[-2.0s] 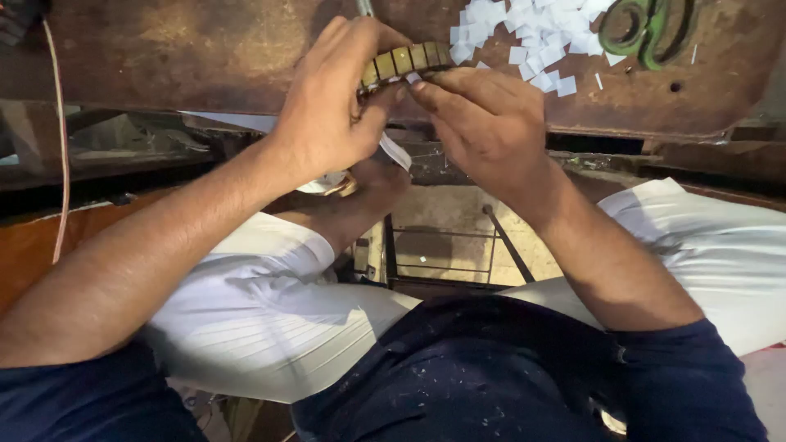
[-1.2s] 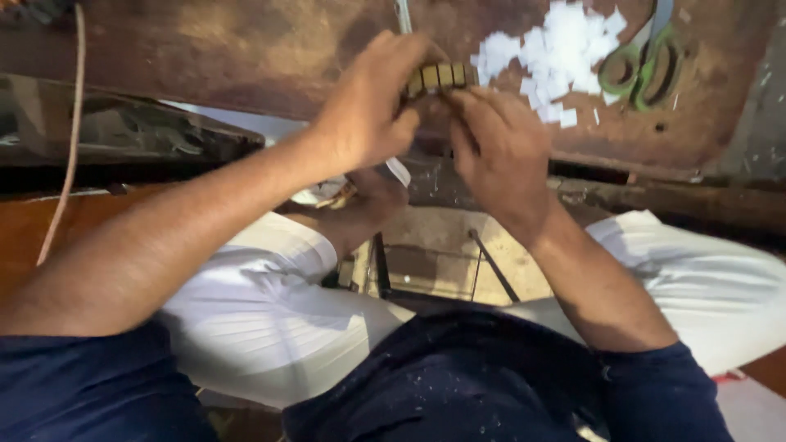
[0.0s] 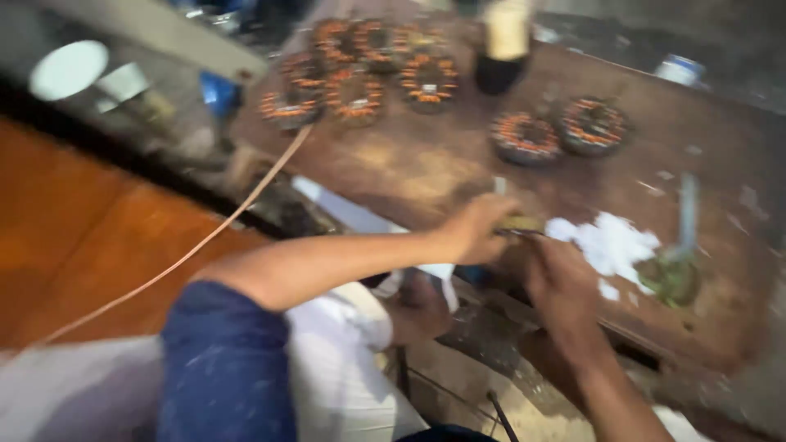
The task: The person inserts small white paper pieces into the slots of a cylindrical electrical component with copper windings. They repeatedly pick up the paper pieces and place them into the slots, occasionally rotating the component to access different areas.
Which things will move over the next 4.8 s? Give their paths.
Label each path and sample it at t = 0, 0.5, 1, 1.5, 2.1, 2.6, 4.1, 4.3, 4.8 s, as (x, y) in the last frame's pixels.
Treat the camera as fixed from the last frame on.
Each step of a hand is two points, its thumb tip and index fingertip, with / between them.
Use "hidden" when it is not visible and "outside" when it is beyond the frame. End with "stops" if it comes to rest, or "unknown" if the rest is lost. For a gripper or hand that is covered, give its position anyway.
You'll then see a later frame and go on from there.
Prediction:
copper-wound stator with shaft: (518, 227) (520, 243) (527, 244) (539, 248) (539, 248) (539, 248) (539, 248) (539, 248) (538, 228)
small white paper piece: hidden hidden (575, 273) (585, 261) (585, 260) (576, 261) (555, 244) (549, 241) (536, 254)
left hand: (514, 241)/(518, 219) (518, 261)/(528, 195) (508, 244)/(519, 218) (573, 269)/(574, 259) (571, 265)/(574, 252) (569, 263)/(569, 254) (551, 248)/(554, 240) (545, 248)/(551, 237) (513, 240)/(526, 219)
right hand: (532, 253)/(528, 234) (565, 240)/(570, 233) (573, 277)/(582, 264) (585, 271)/(590, 267) (588, 266)/(590, 258) (583, 265)/(580, 255) (554, 258)/(557, 239) (550, 257)/(554, 237) (541, 262)/(547, 256)

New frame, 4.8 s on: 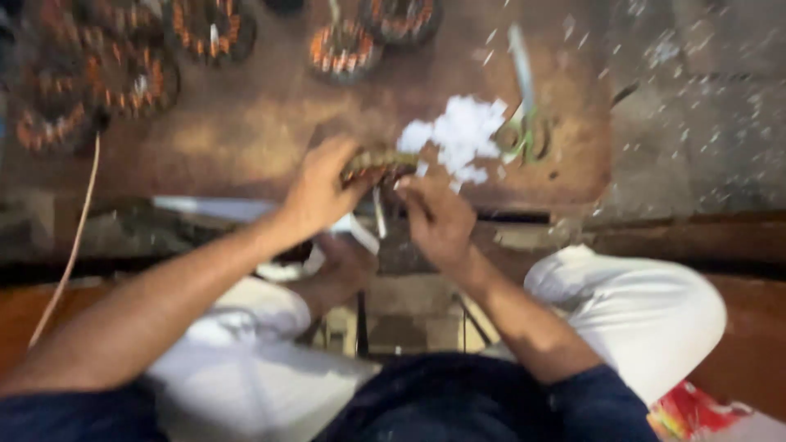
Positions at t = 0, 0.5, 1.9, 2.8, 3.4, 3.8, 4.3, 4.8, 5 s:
copper-wound stator with shaft: (378, 167) (377, 176) (389, 174) (382, 179) (395, 195) (390, 179) (391, 177) (392, 197) (395, 194)
left hand: (374, 180)/(375, 154) (379, 192)/(385, 164) (380, 190)/(380, 170) (392, 204)/(389, 172) (392, 224)/(389, 187) (385, 199)/(391, 170) (388, 196)/(394, 167) (388, 222)/(396, 193) (379, 224)/(395, 192)
right hand: (407, 192)/(408, 185) (403, 201)/(403, 198) (410, 193)/(403, 182) (411, 195)/(412, 189) (421, 214)/(413, 187) (421, 198)/(418, 186) (413, 199)/(413, 189) (407, 218)/(426, 194) (424, 220)/(417, 197)

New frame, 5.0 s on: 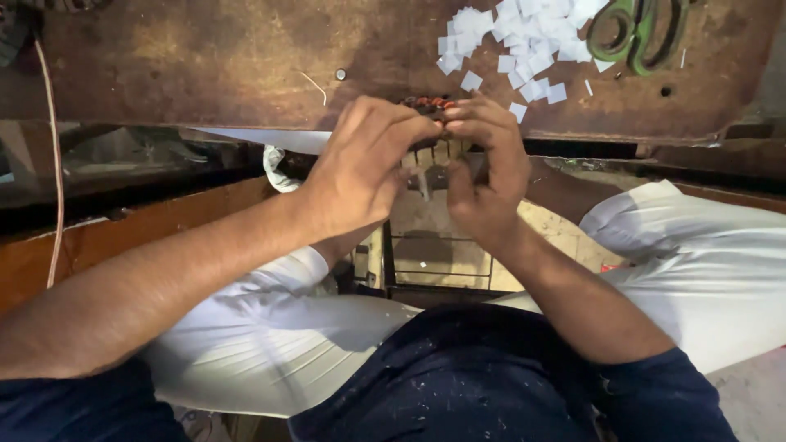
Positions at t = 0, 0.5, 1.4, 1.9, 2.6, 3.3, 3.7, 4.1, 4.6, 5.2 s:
copper-wound stator with shaft: (430, 133) (398, 81) (420, 120) (420, 120) (396, 110) (388, 111) (390, 105) (403, 100) (391, 92) (390, 102)
small white paper piece: hidden hidden (457, 100) (453, 82) (415, 130) (414, 141) (417, 125) (416, 106) (403, 103) hidden
left hand: (400, 166)/(426, 122) (371, 97)/(369, 51) (443, 101)/(433, 92) (440, 97)/(440, 88) (379, 122)/(390, 78) (381, 127)/(396, 92) (385, 121)/(399, 83) (395, 122)/(399, 82) (374, 113)/(386, 77) (385, 119)/(391, 81)
right hand: (461, 156)/(457, 128) (463, 116)/(481, 73) (475, 101)/(448, 91) (456, 89)/(451, 67) (429, 135)/(430, 133) (436, 133)/(432, 137) (434, 137)/(423, 128) (438, 120)/(433, 104) (439, 115)/(421, 107) (436, 116)/(410, 110)

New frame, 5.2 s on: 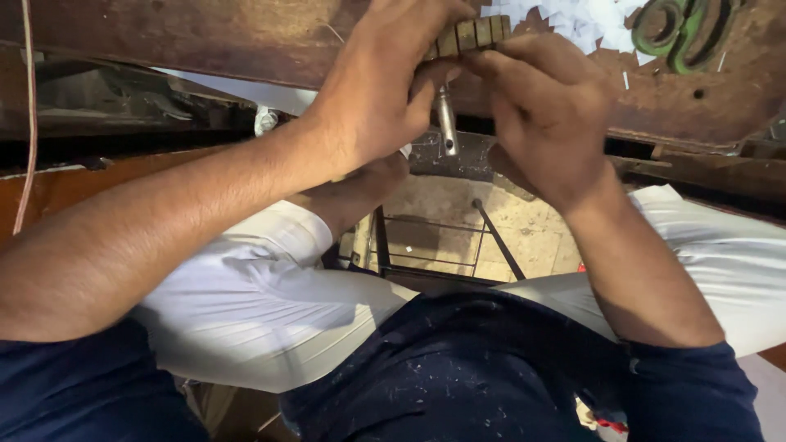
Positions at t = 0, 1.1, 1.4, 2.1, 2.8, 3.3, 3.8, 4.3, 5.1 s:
copper-wound stator with shaft: (459, 41) (469, 44) (486, 35) (479, 21) (489, 52) (474, 27) (482, 26) stops
small white paper piece: hidden hidden hidden hidden hidden hidden hidden outside (548, 4)
left hand: (439, 67)/(458, 20) (446, 75)/(467, 19) (459, 69)/(476, 14) (442, 49)/outside (443, 24)/outside (438, 37)/outside (460, 71)/outside (465, 88)/outside (534, 13)/(521, 6)
right hand: (498, 69)/(475, 56) (481, 72)/(494, 57) (487, 70)/(492, 49) (524, 60)/outside (498, 108)/(521, 34) (504, 88)/(504, 58) outside outside (572, 9)/outside

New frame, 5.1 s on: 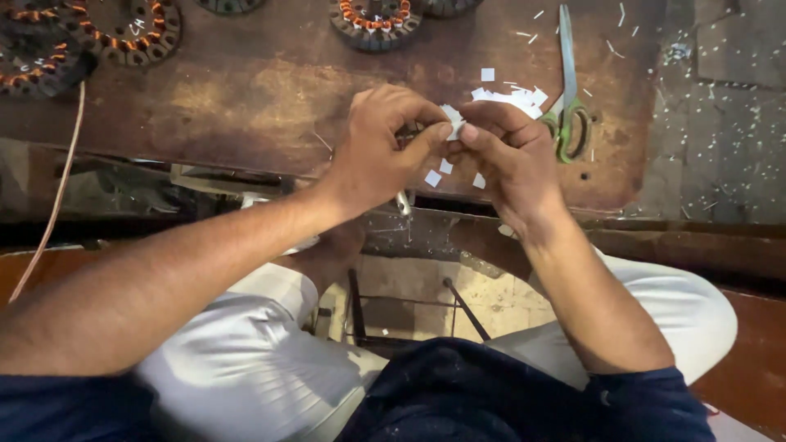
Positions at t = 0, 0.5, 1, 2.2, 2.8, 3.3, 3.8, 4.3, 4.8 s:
copper-wound stator with shaft: (415, 133) (415, 133) (415, 133) (403, 150) (415, 154) (415, 145) (409, 147) (412, 148) (415, 175)
small white paper piece: (454, 128) (444, 127) (444, 125) (410, 177) (419, 168) (416, 154) (417, 157) hidden hidden
left hand: (445, 133)/(437, 129) (435, 132)/(430, 129) (424, 145)/(426, 124) (391, 169)/(405, 145) (399, 170)/(405, 144) (389, 162)/(398, 142) (392, 163)/(401, 138) (400, 170)/(408, 145) (399, 216)/(399, 172)
right hand: (470, 131)/(463, 116) (452, 133)/(445, 125) (444, 144)/(449, 122) (424, 180)/(424, 177) (440, 178)/(433, 168) (433, 174)/(428, 162) (439, 170)/(431, 162) (426, 160)/(417, 151) (438, 200)/(434, 174)

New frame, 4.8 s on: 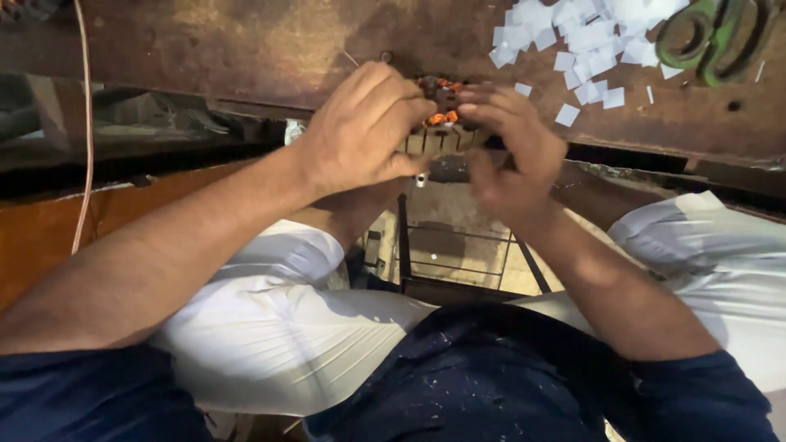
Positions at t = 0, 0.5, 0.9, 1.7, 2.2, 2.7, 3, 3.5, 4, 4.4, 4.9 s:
copper-wound stator with shaft: (440, 120) (444, 71) (469, 68) (440, 99) (440, 99) (440, 99) (440, 99) (446, 94) (444, 95) (461, 79) (447, 81)
small white paper piece: hidden hidden hidden (565, 17) (483, 67) (481, 55) (501, 71) (456, 110) (467, 96) (466, 79) (458, 73)
left hand: (425, 160)/(424, 105) (426, 99)/(437, 48) (426, 90)/(443, 44) (468, 95)/(478, 32) (474, 63)/(462, 64) (466, 69)/(466, 59) (427, 102)/(426, 27) (431, 102)/(441, 48) (434, 89)/(451, 41) (437, 80)/(443, 50) (433, 81)/(441, 49)
right hand: (476, 139)/(471, 106) (463, 94)/(462, 75) (611, 18)/outside (581, 20)/(589, 16) (503, 66)/(487, 52) (480, 77)/(481, 45) (500, 79)/(507, 68) (468, 114)/(471, 113) (482, 103)/(476, 96) (488, 94)/(482, 83) (486, 90)/(474, 79)

